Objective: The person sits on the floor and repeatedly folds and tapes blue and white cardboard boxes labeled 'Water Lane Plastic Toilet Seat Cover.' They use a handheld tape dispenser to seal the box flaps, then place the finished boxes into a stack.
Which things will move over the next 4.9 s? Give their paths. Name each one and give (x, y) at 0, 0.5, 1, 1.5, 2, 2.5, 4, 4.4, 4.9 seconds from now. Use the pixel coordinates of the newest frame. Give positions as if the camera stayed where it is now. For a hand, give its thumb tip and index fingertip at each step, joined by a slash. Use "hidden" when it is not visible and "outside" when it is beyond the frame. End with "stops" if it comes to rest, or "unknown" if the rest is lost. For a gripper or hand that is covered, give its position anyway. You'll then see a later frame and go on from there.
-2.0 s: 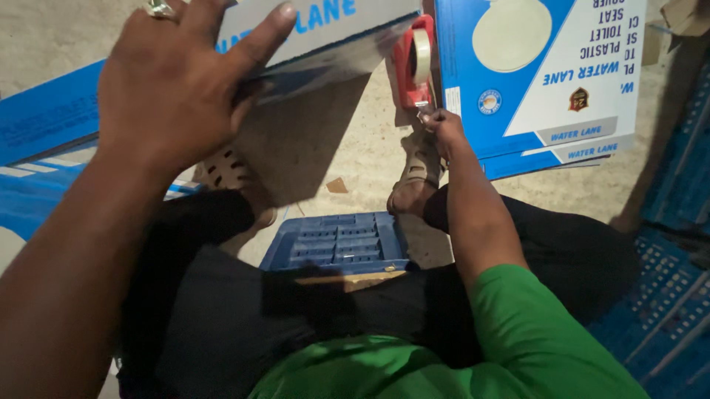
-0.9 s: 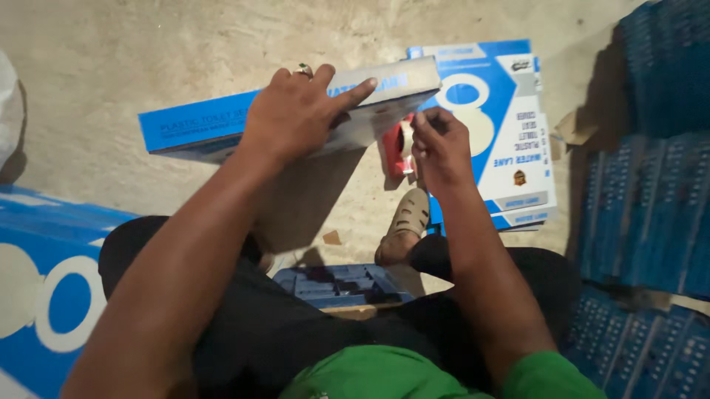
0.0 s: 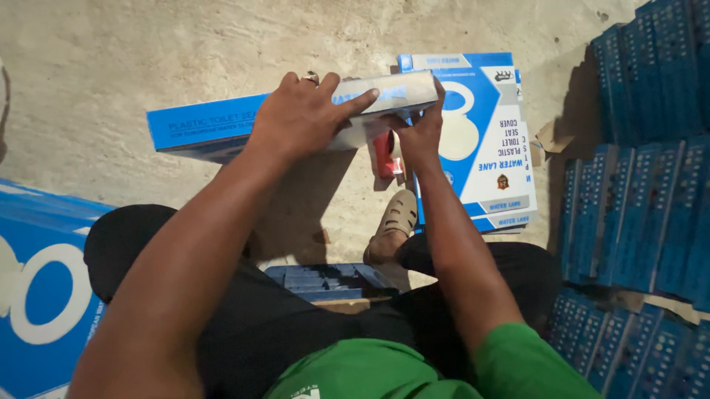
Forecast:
blue and white cardboard box: (300, 127) (301, 130) (330, 98) (315, 91) (296, 93) (294, 97) (315, 72) (310, 76) (309, 75)
left hand: (344, 120)/(375, 93) (344, 117)/(373, 92) (262, 123)/(269, 70) (256, 117)/(259, 90) (234, 121)/(234, 100) (247, 116)/(244, 101) (273, 99)/(279, 77) (281, 101)/(284, 77) (287, 102)/(289, 77)
right hand: (384, 121)/(427, 77) (406, 77)/(416, 61) (435, 65)/(463, 9) (401, 170)/(406, 168) (403, 166)/(408, 173) (401, 170)/(403, 176) (311, 76)/(313, 88) (315, 69)/(319, 80) (316, 59)/(327, 77)

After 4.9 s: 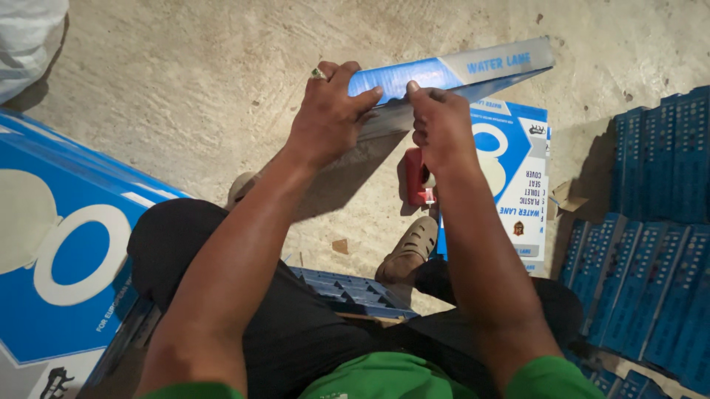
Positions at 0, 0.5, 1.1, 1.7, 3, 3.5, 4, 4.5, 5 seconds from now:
blue and white cardboard box: (405, 98) (410, 103) (414, 100) (417, 101) outside outside outside stops
left hand: (369, 116)/(382, 93) (369, 121)/(381, 100) (366, 116)/(381, 99) (368, 121)/(378, 99) (21, 247)/outside (95, 276)/(113, 264) (74, 230)/(75, 228) (125, 178)/(110, 177) (99, 185)/(84, 182)
right hand: (412, 83)/(416, 102) (403, 103)/(406, 124) (390, 111)/(420, 71) (450, 85)/(459, 62) (445, 196)/(449, 183) (453, 205)/(457, 192) (496, 231)/(493, 236) (442, 244)/(435, 250) (453, 241)/(443, 243)

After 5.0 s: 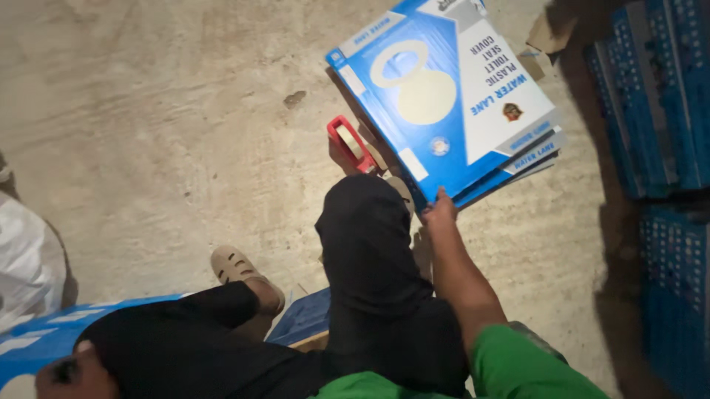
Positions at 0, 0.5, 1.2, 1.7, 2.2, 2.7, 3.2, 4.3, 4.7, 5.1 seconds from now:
blue and white cardboard box: (442, 91) (485, 22) (115, 109) (194, 198) (196, 209) (201, 201) (208, 195) (213, 194) (227, 191) (226, 184)
left hand: (87, 346)/(78, 349) (153, 284)/(143, 283) (38, 233)/(17, 233) (86, 220)/(86, 210) (94, 205)/(63, 215) (117, 201)/(74, 203) (141, 207)/(87, 210) (156, 224)/(102, 204) (154, 219)/(122, 200) (148, 217)/(129, 204)
right hand: (444, 175)/(438, 183) (513, 121)/(521, 103) (356, 184)/(378, 125) (207, 152)/(168, 116) (236, 192)/(200, 165) (205, 200)/(164, 160) (187, 197)/(196, 173) (161, 210)/(139, 200) (145, 222)/(122, 208) (355, 122)/(340, 44)

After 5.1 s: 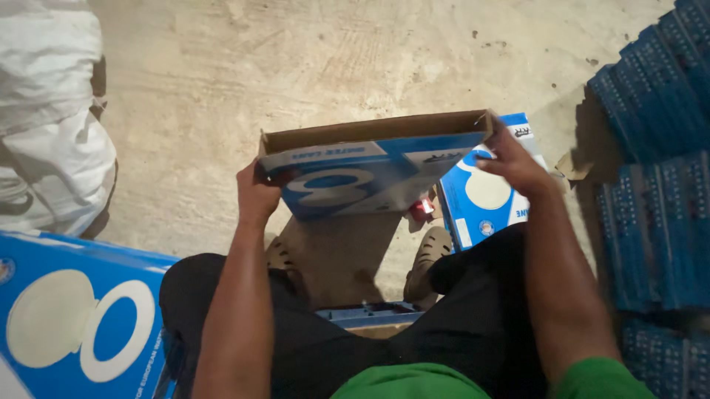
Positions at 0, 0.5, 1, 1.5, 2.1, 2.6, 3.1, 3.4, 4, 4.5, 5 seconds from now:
blue and white cardboard box: (372, 168) (358, 165) (365, 162) (369, 163) (371, 170) (378, 170) (373, 179) (375, 180) (377, 176) (372, 167) (350, 157)
left hand: (293, 170)/(282, 156) (276, 167)/(267, 150) (281, 136)/(266, 136) (285, 140)/(271, 140) (291, 146)/(258, 136) (323, 153)/(311, 121) (324, 151)/(330, 149) (330, 171)/(342, 141) (379, 171)/(386, 128) (375, 170)/(395, 138) (346, 166)/(362, 134)
right hand: (479, 162)/(488, 110) (450, 144)/(471, 117) (459, 124)/(476, 123) (465, 125)/(464, 122) (448, 135)/(463, 125) (449, 135)/(472, 105) (419, 180)/(412, 142) (408, 172)/(405, 145) (422, 167)/(422, 129) (444, 208)/(451, 200) (420, 215)/(425, 209)

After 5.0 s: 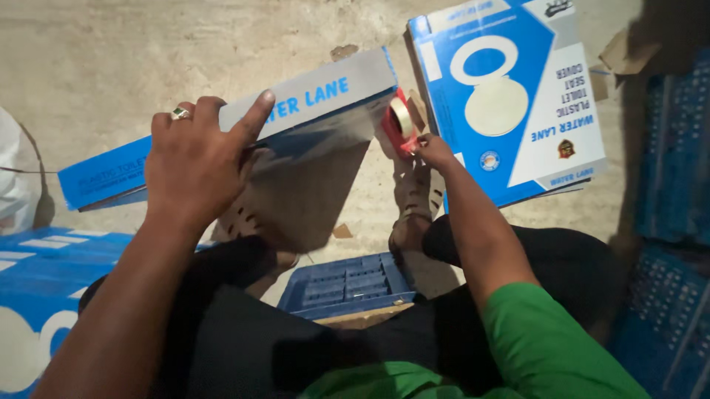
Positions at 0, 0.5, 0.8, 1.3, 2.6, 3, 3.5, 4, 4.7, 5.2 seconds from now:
blue and white cardboard box: (261, 139) (257, 136) (258, 137) (256, 135) (251, 146) (261, 143) (274, 144) (270, 145) (280, 93) (270, 93)
left hand: (261, 150)/(270, 98) (258, 151)/(270, 97) (260, 151)/(271, 98) (260, 152)/(270, 96) (266, 132)/(286, 89) (269, 131)/(292, 92) (276, 140)/(299, 100) (282, 142)/(300, 101) (230, 135)/(199, 74) (212, 154)/(172, 116)
right hand: (406, 147)/(414, 135) (406, 135)/(412, 139) (407, 141)/(419, 148) (421, 160)/(424, 161) (403, 136)/(400, 137) (374, 85)/(376, 93) (380, 94)/(432, 56) (369, 89)/(395, 33) (408, 19)/outside (427, 164)/(443, 134)

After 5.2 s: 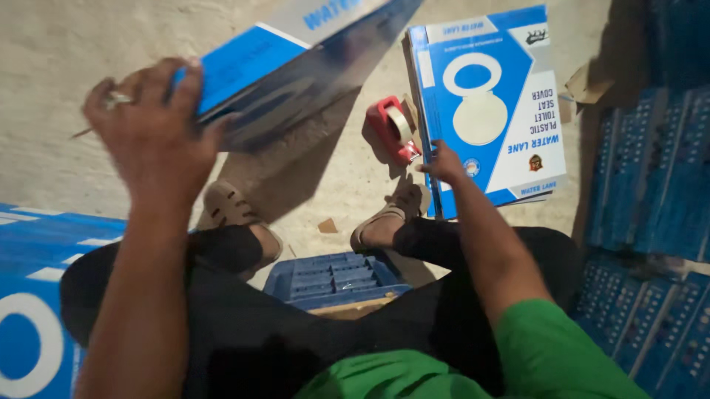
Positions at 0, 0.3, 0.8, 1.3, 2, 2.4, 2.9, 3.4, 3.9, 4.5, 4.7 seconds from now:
blue and white cardboard box: (294, 72) (275, 68) (264, 76) (263, 78) (264, 83) (264, 83) (260, 88) (274, 61) (275, 66) (284, 68) (289, 66)
red tape dispenser: (394, 131) (392, 127) (387, 117) (389, 117) (389, 120) (390, 122) (388, 124) (388, 129) hidden hidden hidden
left hand: (223, 127)/(191, 81) (193, 131)/(168, 84) (190, 131)/(166, 84) (196, 127)/(171, 84) (194, 129)/(170, 89) (199, 128)/(171, 79) (189, 130)/(167, 92) (217, 118)/(188, 76) (233, 101)/(217, 66) (251, 105)/(225, 70) (250, 108)/(228, 74)
right hand: (413, 166)/(430, 139) (397, 165)/(415, 155) (394, 140)/(396, 145) (398, 136)/(401, 140) (398, 138)/(406, 145) (405, 148)/(406, 154) (409, 157)/(410, 160) (375, 175)/(379, 179) (270, 72)/(272, 84) (264, 73)/(285, 89) (272, 79)/(311, 62)

